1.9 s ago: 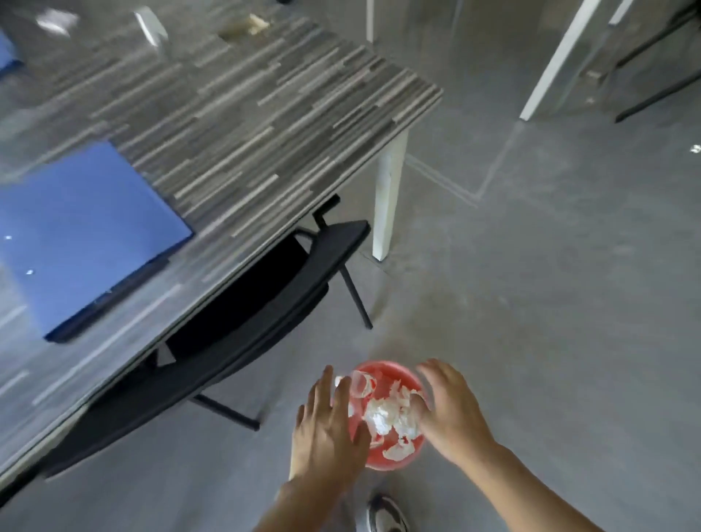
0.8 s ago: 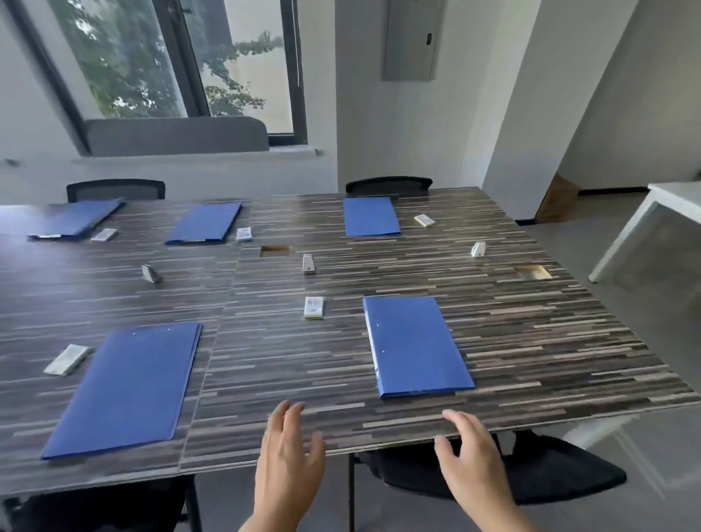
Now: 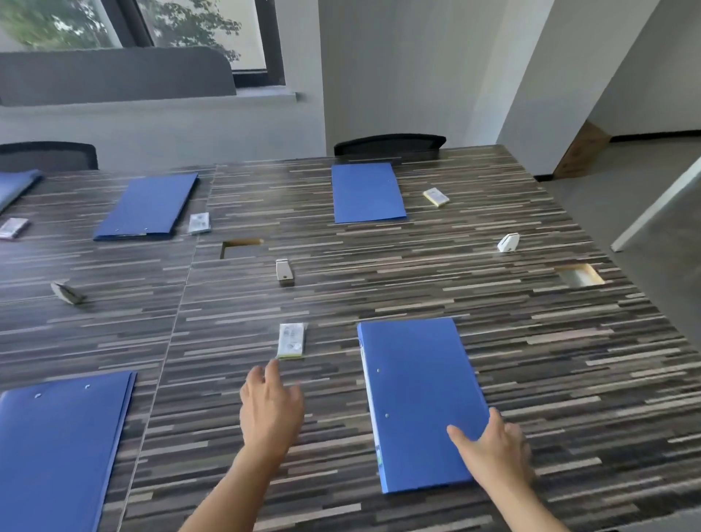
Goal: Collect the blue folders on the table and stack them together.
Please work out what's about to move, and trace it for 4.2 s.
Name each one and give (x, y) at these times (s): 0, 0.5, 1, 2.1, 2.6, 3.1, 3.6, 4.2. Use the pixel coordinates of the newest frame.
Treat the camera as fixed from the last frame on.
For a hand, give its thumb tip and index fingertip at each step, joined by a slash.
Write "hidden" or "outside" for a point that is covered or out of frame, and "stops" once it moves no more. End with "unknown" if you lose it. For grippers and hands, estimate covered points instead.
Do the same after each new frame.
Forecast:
blue folder: (422, 400) (419, 401) (427, 402) (408, 394) (262, 412) (63, 474) (51, 458) (51, 464)
yellow-edged tissue pack: (290, 340) (296, 325) (303, 336) hidden hidden hidden hidden hidden
left hand: (292, 385)/(274, 361) (321, 331)/(299, 314) (308, 341)/(300, 333) (252, 364)/(255, 362) (36, 470)/(50, 466) outside outside outside
right hand: (451, 426)/(494, 414) (439, 424)/(489, 403) (462, 423)/(484, 420) (447, 416)/(440, 400) (301, 434)/(291, 416) (87, 499)/(81, 480) (66, 486)/(83, 473) (66, 491)/(72, 484)

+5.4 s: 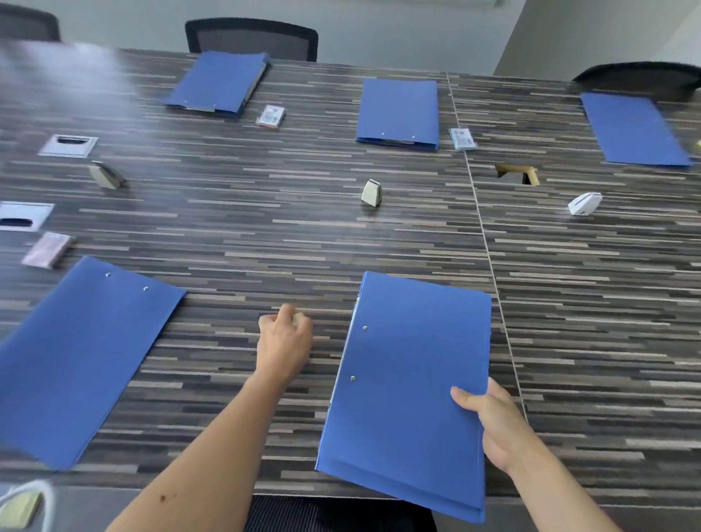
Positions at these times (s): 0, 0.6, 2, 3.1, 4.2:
blue folder: (414, 384) (290, 404) (44, 334) (54, 338) outside
blue folder: (394, 489) (301, 484) hidden hidden hidden
green tissue pack: (297, 319) (45, 405) hidden hidden hidden
pink tissue pack: (47, 250) (47, 250) (47, 250) (29, 238) outside
left hand: (301, 319)/(302, 321) (51, 419)/(49, 393) (3, 262)/(2, 245) (25, 239)/(32, 240) outside
right hand: (451, 393)/(444, 374) (329, 407)/(324, 376) (65, 353)/(77, 353) (63, 353)/(80, 340) outside

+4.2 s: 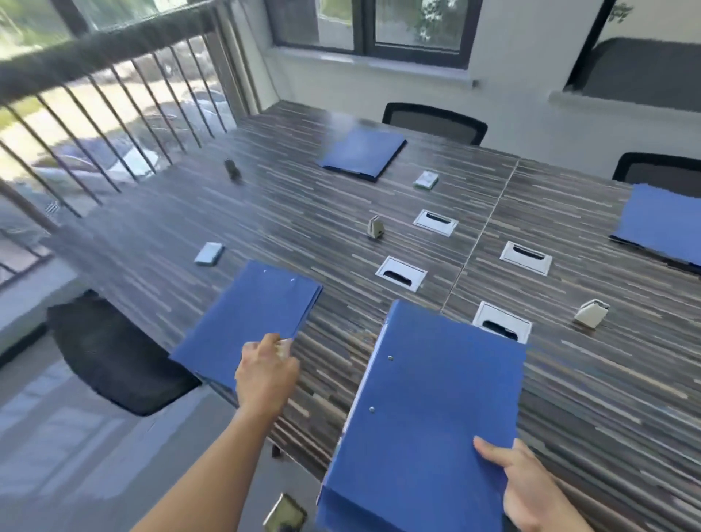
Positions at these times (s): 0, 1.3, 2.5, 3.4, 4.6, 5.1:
blue folder: (433, 422) (251, 311) (221, 297) (127, 242) (144, 234) (144, 234)
light blue tissue pack: (209, 253) (209, 253) (191, 251) (102, 214) hidden hidden
left hand: (282, 355)/(282, 342) (194, 250)/(191, 245) (185, 253)/(188, 245) (94, 212)/(99, 204) (67, 185)/(75, 182) (55, 160)/(66, 157)
right hand: (469, 445)/(459, 419) (262, 319)/(269, 319) (233, 302)/(239, 293) (130, 245)/(140, 240) (123, 221)/(135, 218) (87, 175)/(94, 173)

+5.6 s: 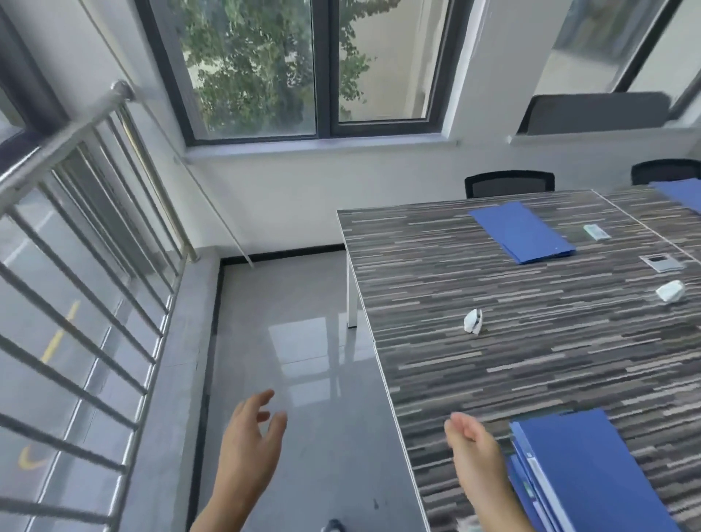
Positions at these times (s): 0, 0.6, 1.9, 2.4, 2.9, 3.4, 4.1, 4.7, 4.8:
blue folder: (521, 230) (521, 230) (521, 230) (521, 230) (521, 230) (521, 230) (521, 228) (564, 208) (572, 204)
green-edged tissue pack: (596, 231) (596, 231) (596, 231) (596, 231) (596, 231) (596, 231) (598, 235) (622, 184) (628, 176)
left hand: (280, 414)/(275, 393) (283, 247)/(281, 239) (370, 137)/(375, 134) (432, 142)/(439, 139) (498, 149)/(507, 148) (571, 172)/(581, 175) (586, 233)/(610, 239) (617, 184)/(621, 182) (623, 175)/(627, 175)
right hand: (448, 426)/(447, 417) (395, 284)/(397, 282) (403, 180)/(409, 187) (433, 176)/(437, 182) (482, 192)/(479, 202) (511, 214)/(491, 226) (515, 212)/(514, 219) (557, 194)/(564, 198) (565, 191)/(572, 194)

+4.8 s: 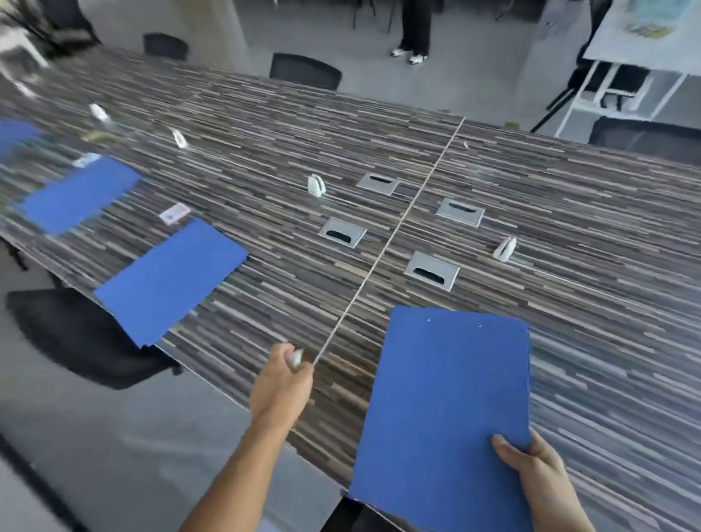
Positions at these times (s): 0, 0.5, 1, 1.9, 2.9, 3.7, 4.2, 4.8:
blue folder: (449, 417) (279, 365) (177, 300) (173, 276) (168, 273) (164, 267) (122, 232) (69, 196)
blue folder: (173, 280) (173, 280) (173, 280) hidden (103, 305) (101, 297) (52, 266) (7, 226)
green-edged tissue pack: (295, 358) (108, 347) (45, 286) (161, 206) (148, 204) (130, 202) (51, 183) (39, 156)
pink tissue pack: (174, 213) (174, 213) (174, 213) (174, 213) (158, 202) (136, 200) hidden hidden
left hand: (303, 367)/(299, 359) (120, 349)/(111, 350) (54, 285)/(54, 280) (169, 206)/(161, 194) (152, 207)/(153, 201) (139, 206)/(132, 204) (55, 187)/(52, 182) (45, 156)/(44, 152)
right hand: (491, 443)/(486, 422) (297, 380)/(298, 362) (178, 309)/(178, 298) (168, 275)/(185, 282) (153, 275)/(168, 278) (153, 266)/(160, 267) (105, 228)/(116, 229) (50, 191)/(62, 193)

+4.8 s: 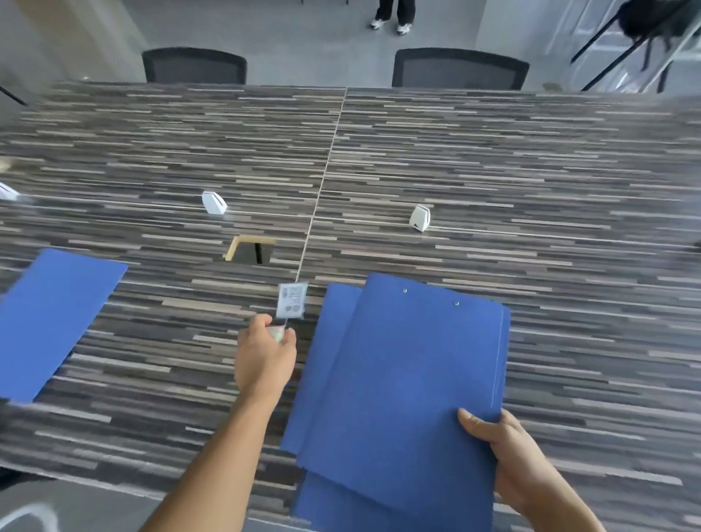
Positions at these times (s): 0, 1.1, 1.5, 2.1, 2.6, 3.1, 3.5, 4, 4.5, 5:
blue folder: (407, 395) (351, 358) (351, 356) (241, 359) (70, 371) (16, 317) (40, 309) (40, 311) (30, 316) (16, 310)
blue folder: (345, 508) (267, 398) (262, 414) hidden hidden hidden hidden hidden hidden hidden
light blue tissue pack: (291, 299) (295, 291) (254, 300) (71, 345) outside outside hidden hidden hidden hidden
left hand: (287, 329)/(269, 320) (297, 313)/(281, 276) (264, 307)/(254, 304) (85, 355)/(69, 347) outside outside outside outside outside outside
right hand: (456, 419)/(444, 407) (384, 377)/(387, 370) (387, 372)/(383, 354) (273, 367)/(275, 353) (83, 384)/(104, 368) (34, 327)/(44, 317) (55, 320)/(60, 317) (41, 316)/(65, 313) (36, 326)/(50, 323) (24, 319)/(39, 312)

